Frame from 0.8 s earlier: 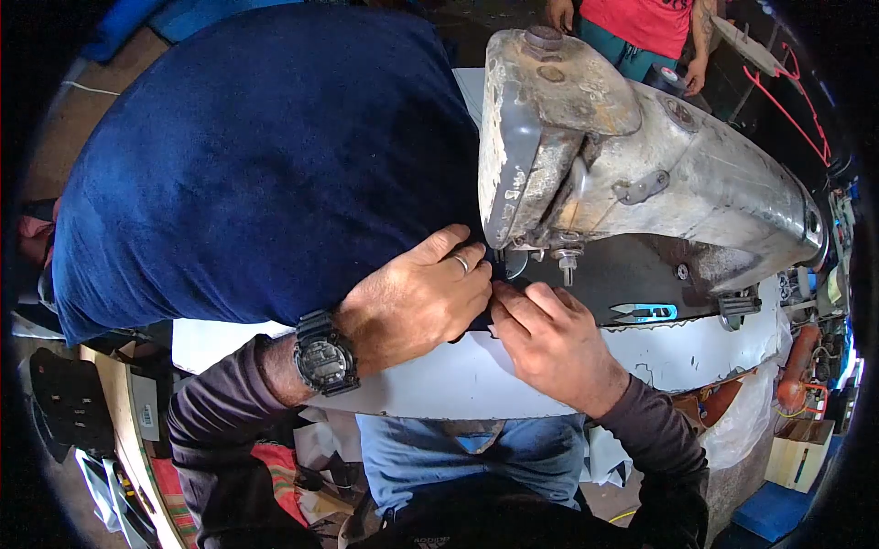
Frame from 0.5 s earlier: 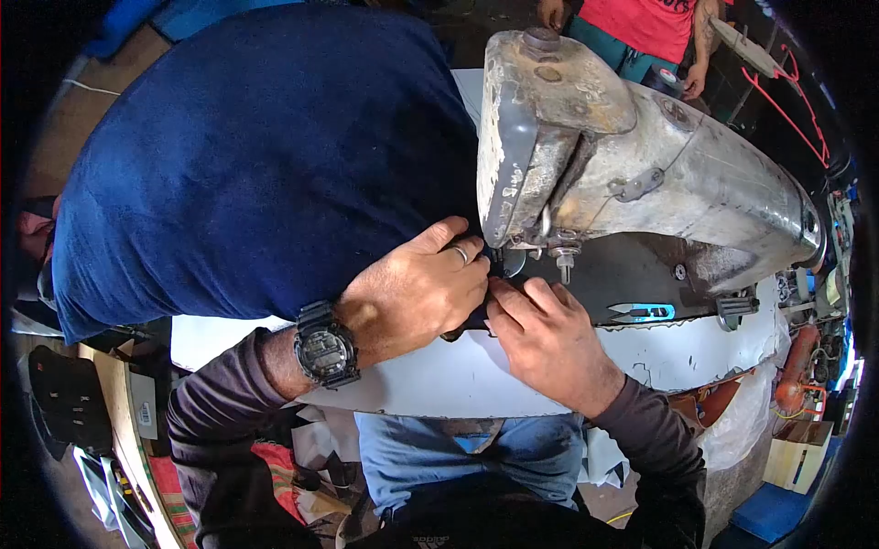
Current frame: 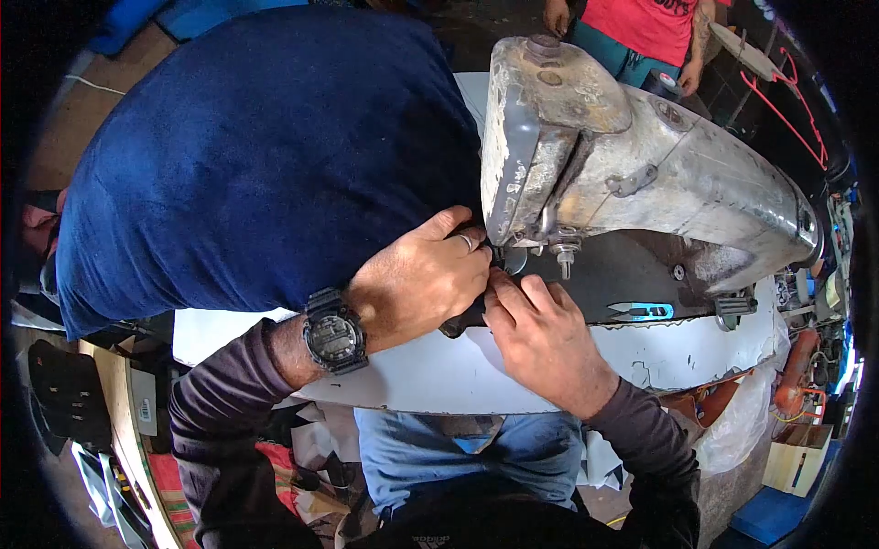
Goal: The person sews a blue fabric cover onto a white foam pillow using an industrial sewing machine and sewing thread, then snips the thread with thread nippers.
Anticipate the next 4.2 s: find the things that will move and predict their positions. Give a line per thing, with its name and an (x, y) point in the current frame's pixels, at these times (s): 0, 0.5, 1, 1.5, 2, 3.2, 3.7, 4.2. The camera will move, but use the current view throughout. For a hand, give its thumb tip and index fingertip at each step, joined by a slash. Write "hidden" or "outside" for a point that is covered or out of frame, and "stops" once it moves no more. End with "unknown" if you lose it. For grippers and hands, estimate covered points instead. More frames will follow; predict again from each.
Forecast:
navy blue covered pillow: (272, 172) (260, 172) (238, 173) (235, 175) (242, 173) (213, 235) (209, 247) (197, 256)
light blue thread nippers: (643, 310) (643, 310) (643, 310) (643, 310) (643, 310) (636, 311) (520, 378) (463, 377)
sewing machine handwheel: (814, 239) (814, 239) (802, 228) (792, 224) (789, 223) (829, 280) stops
left hand: (463, 279)/(468, 270) (460, 255)/(468, 248) (456, 253)/(458, 250) (434, 297)/(458, 268) (445, 317)/(443, 295) (376, 426)/(414, 400) (380, 429)/(420, 404) (389, 440)/(427, 421)
right hand: (502, 324)/(498, 301) (517, 357)/(513, 332) (799, 178)/(788, 184) (811, 193)/(803, 181) (807, 204)/(804, 183) (648, 327)/(638, 305) (535, 403)/(540, 386) (479, 402)/(483, 390)

